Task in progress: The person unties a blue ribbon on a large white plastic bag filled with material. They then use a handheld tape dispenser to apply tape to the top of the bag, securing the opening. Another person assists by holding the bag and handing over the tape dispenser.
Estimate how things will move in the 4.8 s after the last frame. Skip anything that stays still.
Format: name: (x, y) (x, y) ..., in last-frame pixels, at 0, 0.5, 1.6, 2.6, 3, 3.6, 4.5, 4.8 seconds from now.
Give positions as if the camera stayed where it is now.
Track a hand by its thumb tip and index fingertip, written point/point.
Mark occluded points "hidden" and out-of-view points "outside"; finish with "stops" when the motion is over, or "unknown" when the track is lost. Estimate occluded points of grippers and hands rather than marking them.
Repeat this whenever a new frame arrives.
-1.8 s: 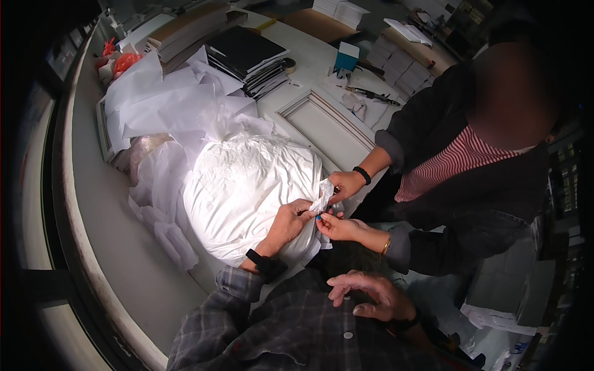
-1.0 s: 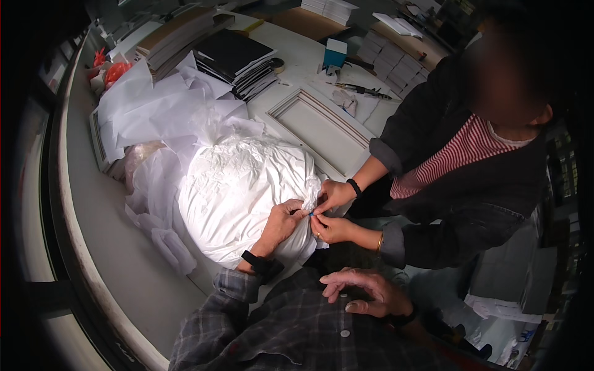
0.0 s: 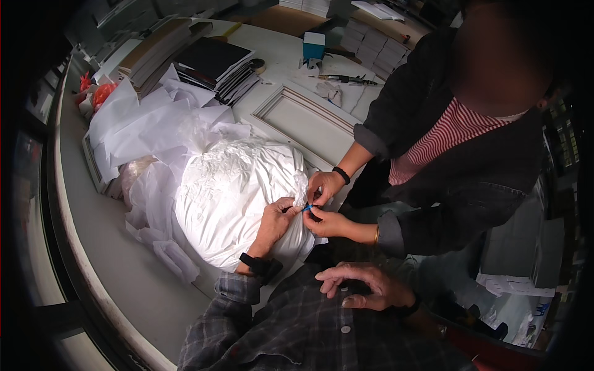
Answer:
left hand: (298, 209)/(299, 206) (298, 209)/(298, 206) (297, 209)/(297, 208) (298, 211)/(300, 207) (298, 211)/(300, 206) (300, 211)/(300, 206) (303, 216)/(301, 208) (308, 220)/(310, 211)

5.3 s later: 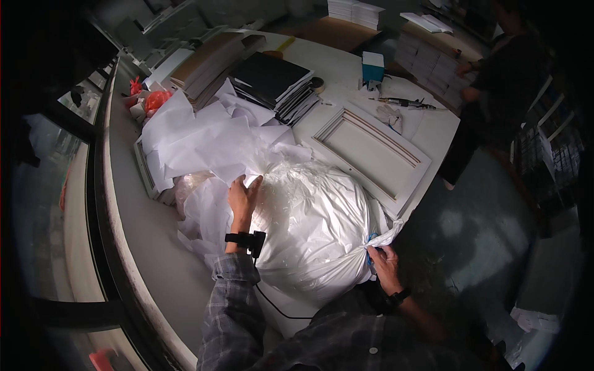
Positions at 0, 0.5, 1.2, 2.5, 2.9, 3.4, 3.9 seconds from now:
large white filled plastic bag: (308, 230) (312, 227) (301, 243) (282, 239) (280, 246) (286, 250) (278, 251)
left hand: (261, 179)/(248, 179) (258, 169)/(265, 173) (225, 188)/(233, 189) (256, 203)/(260, 194) (258, 191)/(262, 183) (259, 187)/(265, 180) (253, 182)/(265, 179)
right hand: (370, 249)/(370, 246) (374, 252)/(373, 249) (378, 265)/(375, 262) (279, 222)/(275, 194) (275, 216)/(268, 196) (264, 204)/(260, 191) (260, 207)/(256, 191)

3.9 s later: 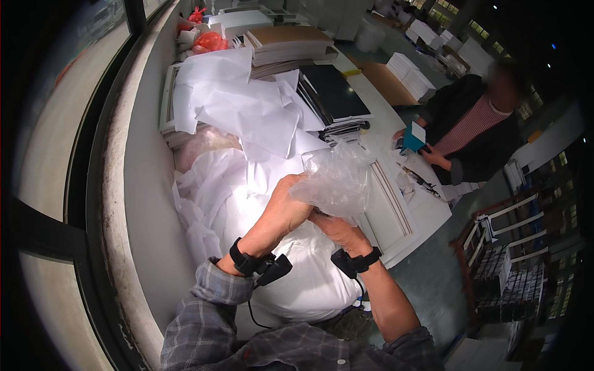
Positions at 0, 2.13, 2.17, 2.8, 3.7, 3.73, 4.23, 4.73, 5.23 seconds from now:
large white filled plastic bag: (303, 260) (277, 256) (276, 256) (275, 254) (313, 250) (314, 249) (308, 249) (313, 249) (318, 253)
left hand: (320, 190)/(326, 192) (310, 236)/(301, 212) (309, 235)/(300, 212) (288, 217)/(284, 207) (255, 259)/(253, 254) (254, 259)/(253, 254) (248, 259)/(249, 257) (248, 248)/(250, 248) (232, 209)/(234, 210)
right hand: (302, 211)/(302, 194) (294, 175)/(300, 211) (290, 176)/(295, 210) (256, 197)/(256, 202) (238, 227)/(244, 220) (238, 227)/(244, 220) (230, 225)/(236, 218) (232, 225)/(237, 214) (227, 217)/(246, 203)

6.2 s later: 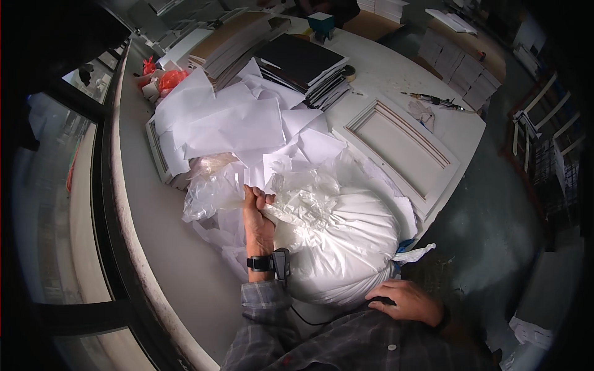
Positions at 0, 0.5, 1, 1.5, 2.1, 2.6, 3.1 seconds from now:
large white filled plastic bag: (334, 241) (327, 244) (318, 232) (321, 232) (315, 228) (352, 231) (352, 231)
left hand: (243, 184)/(256, 195) (210, 187)/(222, 204) (232, 176)/(243, 188) (241, 169)/(252, 180) (245, 183)/(236, 185) (450, 258)/(444, 273) (517, 246)/(508, 252)
right hand: (371, 307)/(370, 299) (381, 304)/(380, 295) (344, 307)/(340, 263) (403, 303)/(400, 291) (421, 294)/(415, 283) (460, 275)/(460, 280) (476, 299)/(472, 299)

